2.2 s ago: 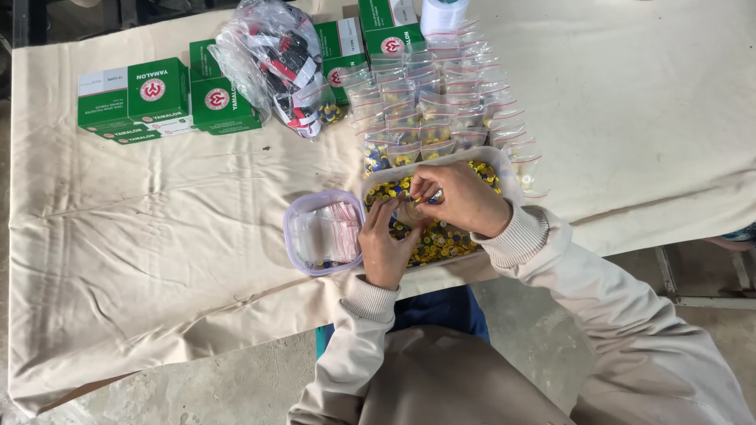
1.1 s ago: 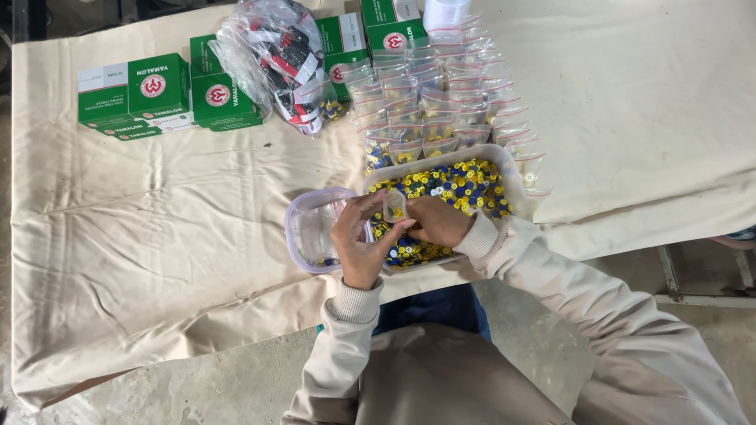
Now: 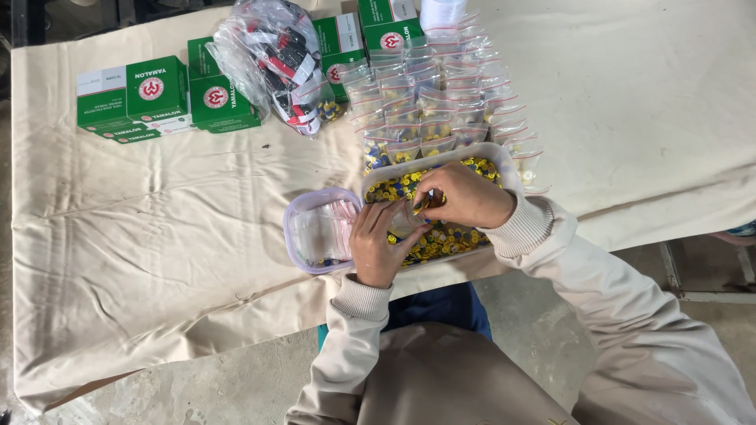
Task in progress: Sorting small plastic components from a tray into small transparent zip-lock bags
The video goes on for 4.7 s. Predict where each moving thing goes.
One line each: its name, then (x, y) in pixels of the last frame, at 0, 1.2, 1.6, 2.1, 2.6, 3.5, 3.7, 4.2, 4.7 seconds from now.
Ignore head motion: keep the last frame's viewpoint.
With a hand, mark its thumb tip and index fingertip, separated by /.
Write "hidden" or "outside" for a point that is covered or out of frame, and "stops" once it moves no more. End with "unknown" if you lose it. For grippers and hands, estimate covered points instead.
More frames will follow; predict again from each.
small clear zip-lock bag: (404, 220) (407, 219) (386, 206) (377, 205) (384, 209) (400, 222) (401, 221) (404, 217) (375, 202)
left hand: (424, 223)/(404, 203) (426, 222)/(404, 205) (402, 216)/(377, 196) (393, 215)/(364, 190) (402, 221)/(375, 192) (421, 219)/(399, 205) (420, 218)/(399, 205) (422, 222)/(398, 202) (395, 214)/(362, 189)
right hand: (419, 210)/(415, 205) (416, 203)/(411, 208) (414, 184)/(409, 182) (387, 259)/(412, 248) (395, 246)/(403, 242) (412, 210)/(409, 201) (410, 210)/(409, 200) (413, 196)/(402, 197) (409, 256)/(403, 236)

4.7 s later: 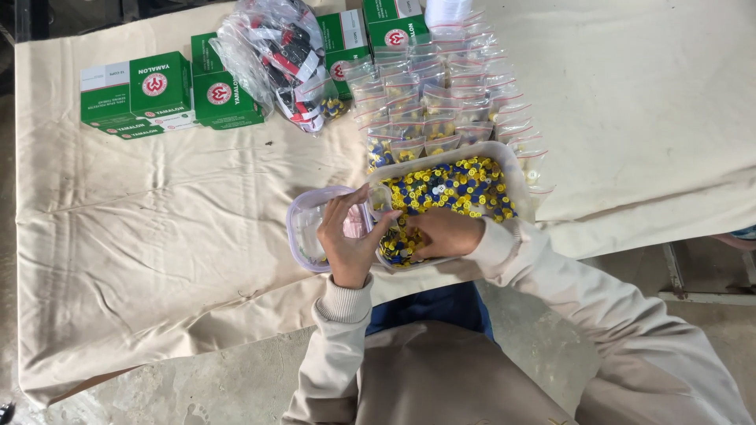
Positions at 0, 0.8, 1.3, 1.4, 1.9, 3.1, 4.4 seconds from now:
small clear zip-lock bag: (379, 201) (398, 214) (416, 221) (416, 223) (411, 224) (397, 211) (413, 216)
left hand: (399, 213)/(366, 188) (416, 225)/(388, 196) (435, 227)/(414, 206) (437, 225)/(415, 205) (429, 220)/(413, 206) (415, 218)/(391, 196) (431, 220)/(408, 202)
right hand: (412, 255)/(406, 235) (417, 245)/(415, 241) (433, 209)/(430, 206) (426, 211)/(424, 208) (422, 212)/(419, 211) (420, 218)/(410, 210) (430, 210)/(416, 194)

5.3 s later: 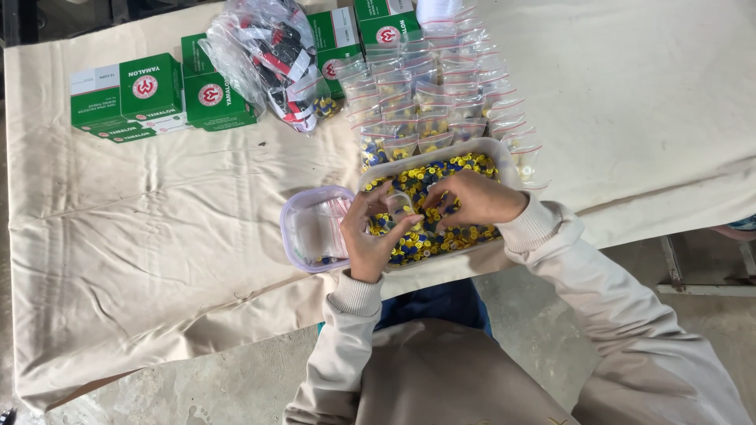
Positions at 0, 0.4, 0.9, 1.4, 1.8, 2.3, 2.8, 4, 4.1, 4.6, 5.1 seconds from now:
small clear zip-lock bag: (402, 209) (406, 204) (412, 206) (404, 210) (313, 118) (327, 103) (322, 103) stops
small clear zip-lock bag: hidden hidden hidden hidden hidden hidden hidden (334, 233) (337, 231) (409, 238) (402, 202)
left hand: (420, 218)/(387, 184) (429, 217)/(397, 172) (423, 218)/(421, 206) (411, 206)/(413, 203) (308, 121)/(311, 113) (311, 101)/(314, 95) (314, 103)/(311, 87) (325, 214)/(321, 215) (330, 212)/(330, 212) (393, 240)/(395, 241) (394, 228)/(396, 222)
right hand: (434, 228)/(425, 209) (414, 217)/(411, 206) (415, 196)/(414, 193) (417, 203)/(413, 189) (449, 202)/(442, 193) (448, 203)/(441, 195) (444, 207)/(438, 199) (442, 220)/(437, 211) (438, 222)/(430, 213) (409, 219)/(400, 206) (412, 211)/(410, 199)

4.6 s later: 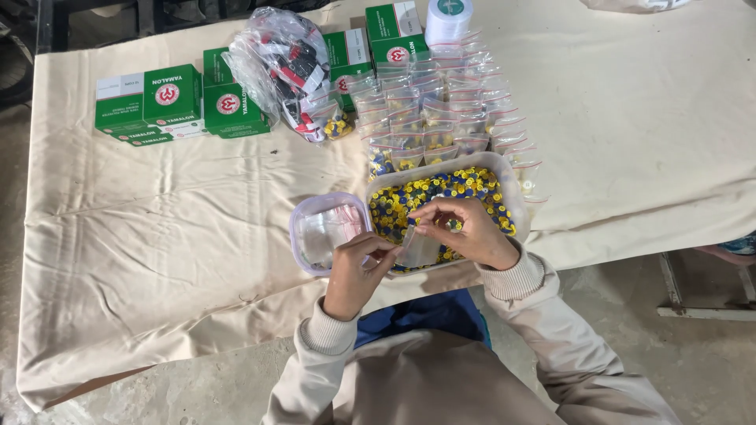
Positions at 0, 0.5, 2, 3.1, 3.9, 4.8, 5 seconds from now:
small clear zip-lock bag: (416, 247) (410, 212) (407, 222) (375, 212) (412, 218) (415, 224) (417, 224)
pinch of yellow and blue plastic pieces: hidden hidden hidden hidden (440, 225) (434, 214) (434, 210)
left hand: (399, 248)/(402, 249) (401, 237)/(403, 231) (373, 225)/(363, 210) (393, 222)/(362, 192) (429, 226)/(406, 200) (432, 226)/(417, 209) (432, 227)/(417, 209)
right hand: (416, 227)/(408, 215) (420, 220)/(418, 209) (434, 221)/(433, 209) (392, 266)/(388, 251) (433, 235)/(431, 231) (433, 215)/(422, 210) (431, 215)/(422, 208)

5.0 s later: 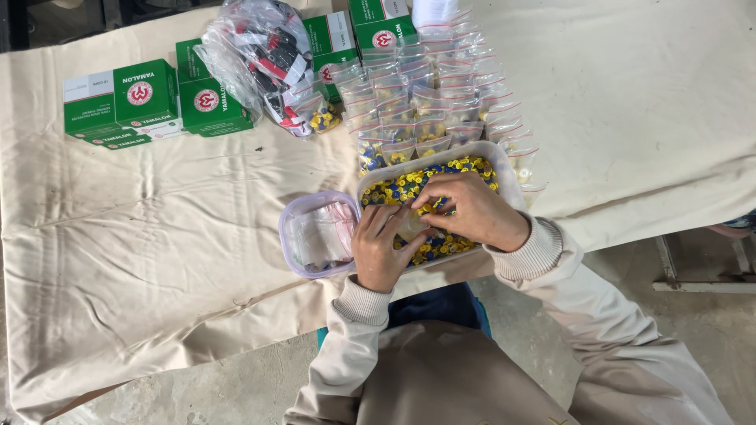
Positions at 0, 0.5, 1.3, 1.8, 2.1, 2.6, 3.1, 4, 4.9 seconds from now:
small clear zip-lock bag: (409, 223) (400, 217) (394, 215) (404, 222) (410, 224) (405, 226) (408, 224) (372, 208) (388, 218)
pinch of yellow and blue plastic pieces: hidden hidden hidden (440, 212) (421, 207) (425, 208) (422, 210) hidden hidden
left hand: (424, 225)/(408, 208) (417, 222)/(393, 199) (411, 220)/(385, 196) (421, 226)/(398, 204) (429, 226)/(406, 208) (422, 224)/(404, 209) (425, 225)/(407, 209) (389, 214)/(360, 189) (404, 223)/(380, 198)
right hand: (423, 214)/(413, 207) (420, 201)/(420, 198) (412, 258)/(408, 249) (435, 217)/(430, 211) (414, 213)/(410, 204) (418, 215)/(409, 210) (417, 218)/(410, 210) (404, 260)/(394, 235) (409, 255)/(405, 238)

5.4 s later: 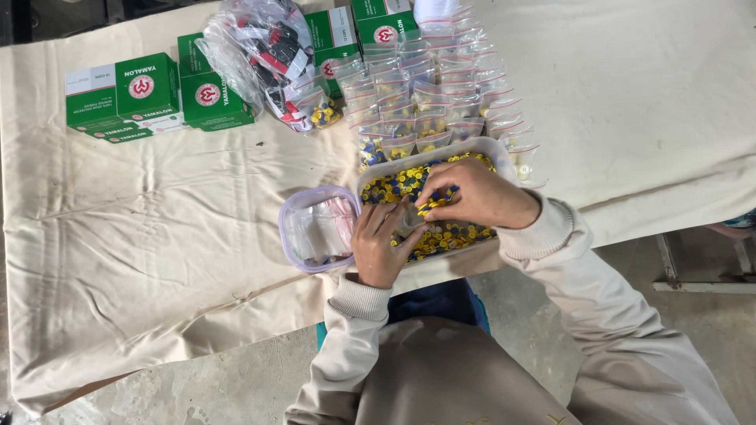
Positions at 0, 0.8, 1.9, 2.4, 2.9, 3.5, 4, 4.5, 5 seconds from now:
pinch of yellow and blue plastic pieces: hidden hidden hidden hidden (440, 208) (413, 205) hidden hidden hidden
right hand: (424, 212)/(416, 204) (416, 215)/(417, 213) (415, 242)/(440, 225) (424, 248)/(429, 237) (440, 213)/(435, 205) (412, 213)/(407, 204) (436, 194)/(427, 181) (431, 197)/(430, 194) (423, 209)/(418, 200)

